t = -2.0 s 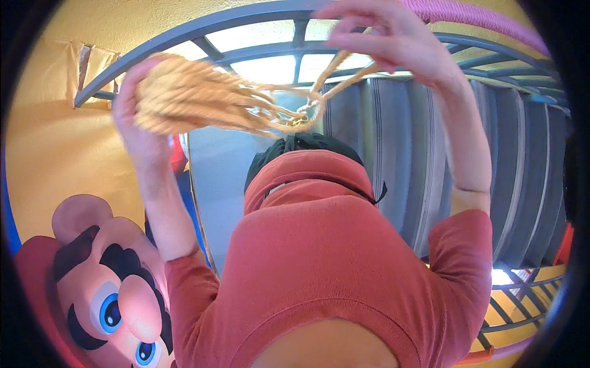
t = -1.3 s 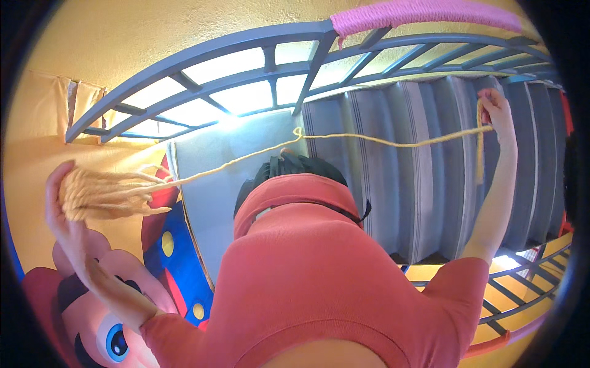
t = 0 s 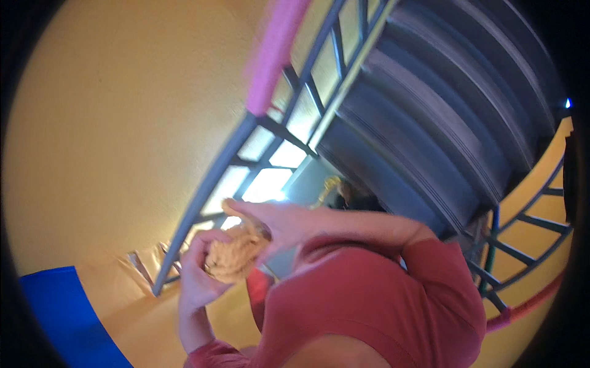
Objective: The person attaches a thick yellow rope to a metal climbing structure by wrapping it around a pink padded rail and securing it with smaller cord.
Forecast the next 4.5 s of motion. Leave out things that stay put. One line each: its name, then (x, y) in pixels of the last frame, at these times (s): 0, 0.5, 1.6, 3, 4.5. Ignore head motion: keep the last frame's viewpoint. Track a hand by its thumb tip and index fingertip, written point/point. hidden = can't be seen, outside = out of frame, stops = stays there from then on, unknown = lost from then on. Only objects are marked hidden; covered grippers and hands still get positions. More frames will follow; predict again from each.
coiled yellow rope: (234, 253) (214, 220) (201, 226) (257, 79) (242, 75)
left hand: (254, 273)/(229, 239) (220, 259)/(210, 209) (169, 215)/(176, 188) (235, 87)/(243, 87) (201, 58)/(213, 62)
right hand: (263, 269)/(237, 207) (228, 233)/(210, 191) (207, 191)/(206, 182) unknown

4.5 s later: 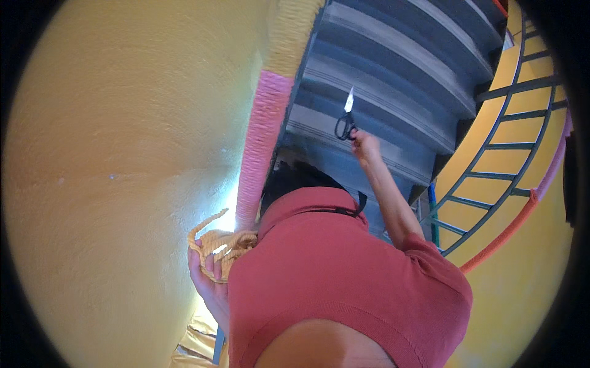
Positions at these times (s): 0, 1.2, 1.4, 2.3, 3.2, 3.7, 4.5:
coiled yellow rope: (226, 250) (257, 229) (255, 229) (255, 230) (261, 314) (258, 357) (247, 297)
black-handled scissors: (347, 120) (328, 79) (324, 85) (306, 124) stops
left hand: (190, 251)/(195, 243) (220, 239)/(226, 235) (217, 243)/(224, 240) (230, 233)/(227, 226) (268, 313)/(264, 304) (240, 362)/(227, 351) (248, 310)/(227, 278)
right hand: (355, 132)/(353, 132) (329, 85)/(329, 87) (326, 92)/(325, 94) (312, 159)/(306, 163) (295, 261)/(283, 271) (327, 256)/(308, 257) (253, 297)/(241, 291)

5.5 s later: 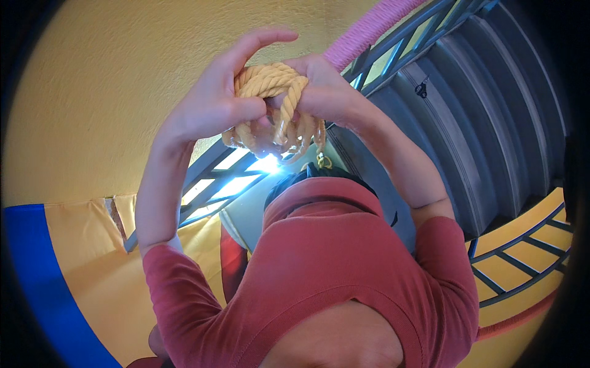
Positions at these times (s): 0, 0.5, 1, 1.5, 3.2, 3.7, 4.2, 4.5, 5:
coiled yellow rope: (272, 97) (295, 100) (291, 108) (230, 169) (228, 167) (222, 138) (218, 136) stops
left hand: (262, 107)/(291, 42) (266, 97)/(274, 69) (270, 114)/(267, 100) (274, 92)/(269, 66) (301, 57)/(305, 55) (311, 72)/(316, 72) (310, 65)/(316, 69) (303, 62)/(311, 65) (305, 67)/(306, 71)
right hand: (274, 104)/(266, 90) (301, 96)/(297, 98) (280, 97)/(286, 103) (247, 196)/(241, 166) (325, 83)/(320, 77) (336, 88)/(333, 93) (326, 88)/(318, 93) (329, 92)/(317, 94) (323, 78)/(319, 72)

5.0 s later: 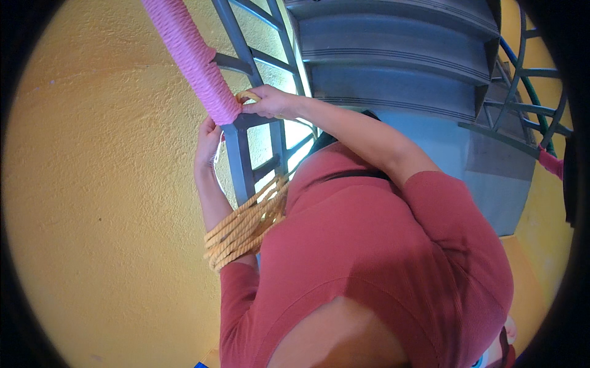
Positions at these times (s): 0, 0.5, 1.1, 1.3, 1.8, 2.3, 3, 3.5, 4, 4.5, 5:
coiled yellow rope: (242, 230) (246, 227) (249, 226) (247, 226) (246, 225) (250, 227) (269, 233) (275, 242) (275, 243) (253, 249) (276, 243)
left hand: (225, 117)/(230, 118) (224, 114)/(226, 104) (224, 117)/(224, 107) (228, 114)/(229, 99) (224, 109)/(225, 98) (228, 106)/(228, 97) (238, 110)/(237, 105) (241, 112)/(240, 114) (240, 117)/(240, 115) (234, 116)/(236, 117) (236, 110)/(240, 113)
right hand: (240, 109)/(236, 107) (240, 111)/(245, 108) (254, 101)/(254, 103) (259, 100)/(264, 111) (254, 122)/(263, 130) (251, 115)/(259, 127) (205, 124)/(210, 113) (211, 112)/(208, 97) (290, 108)/(295, 111) (155, 147)/(178, 144) (186, 107)/(182, 98)

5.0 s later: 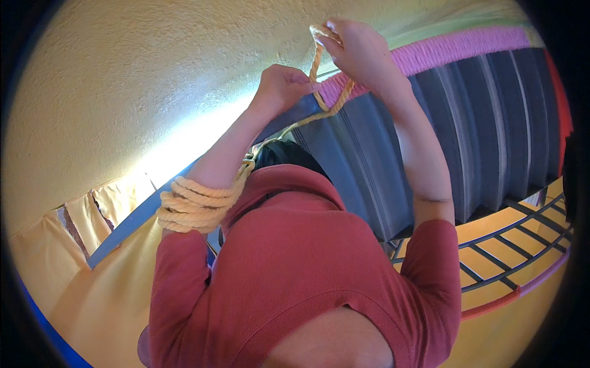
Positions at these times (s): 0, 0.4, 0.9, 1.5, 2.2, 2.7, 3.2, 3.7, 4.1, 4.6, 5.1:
coiled yellow rope: (201, 204) (195, 200) (190, 206) (211, 161) (215, 159) (220, 163) (220, 166) (218, 161) (208, 181) (212, 219) (216, 161)
left hand: (317, 86)/(310, 87) (320, 83)/(311, 83) (318, 79)/(310, 76) (315, 78)/(308, 78) (312, 79)/(307, 81) (314, 82)/(309, 81) (311, 86)/(312, 78) (290, 55)/(294, 52) (254, 32)/(257, 26) (352, 170)/(360, 163) (300, 79)/(298, 79)
right hand: (322, 35)/(328, 27) (305, 141)/(305, 137) (227, 251)/(201, 216) (228, 195)/(218, 161) (325, 105)/(338, 100) (336, 126)/(319, 131) (380, 138)/(355, 131) (370, 136)/(344, 139) (329, 118)/(325, 108) (321, 111)/(334, 104) (345, 111)/(340, 108)

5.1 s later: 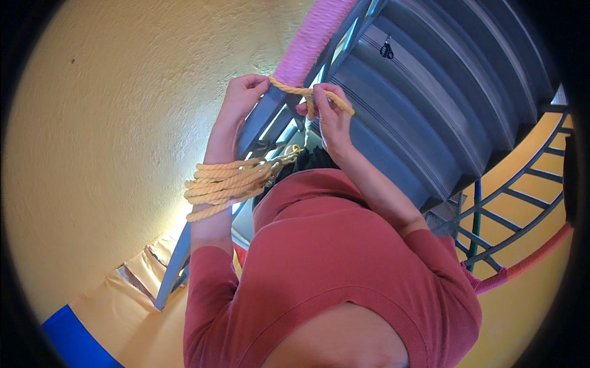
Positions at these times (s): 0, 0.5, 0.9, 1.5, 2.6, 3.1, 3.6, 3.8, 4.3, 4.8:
coiled yellow rope: (229, 182) (227, 176) (223, 170) (223, 171) (229, 173) (231, 176) stops
left hand: (270, 81)/(271, 82) (262, 80)/(263, 75) (266, 87)/(272, 85) (273, 86)/(279, 83) (281, 84)/(287, 78) (279, 89)/(284, 84) (276, 84)/(280, 77) (281, 88)/(284, 80) (280, 86)/(286, 78) (284, 84)/(288, 77)
right hand: (318, 88)/(316, 88) (315, 84)/(310, 87) (301, 77)/(296, 84) (289, 70)/(285, 69) (299, 85)/(297, 75) (300, 81)/(296, 70) (297, 73)/(290, 71) (294, 73)/(288, 70) (300, 78)/(297, 70) (308, 79)/(304, 71)

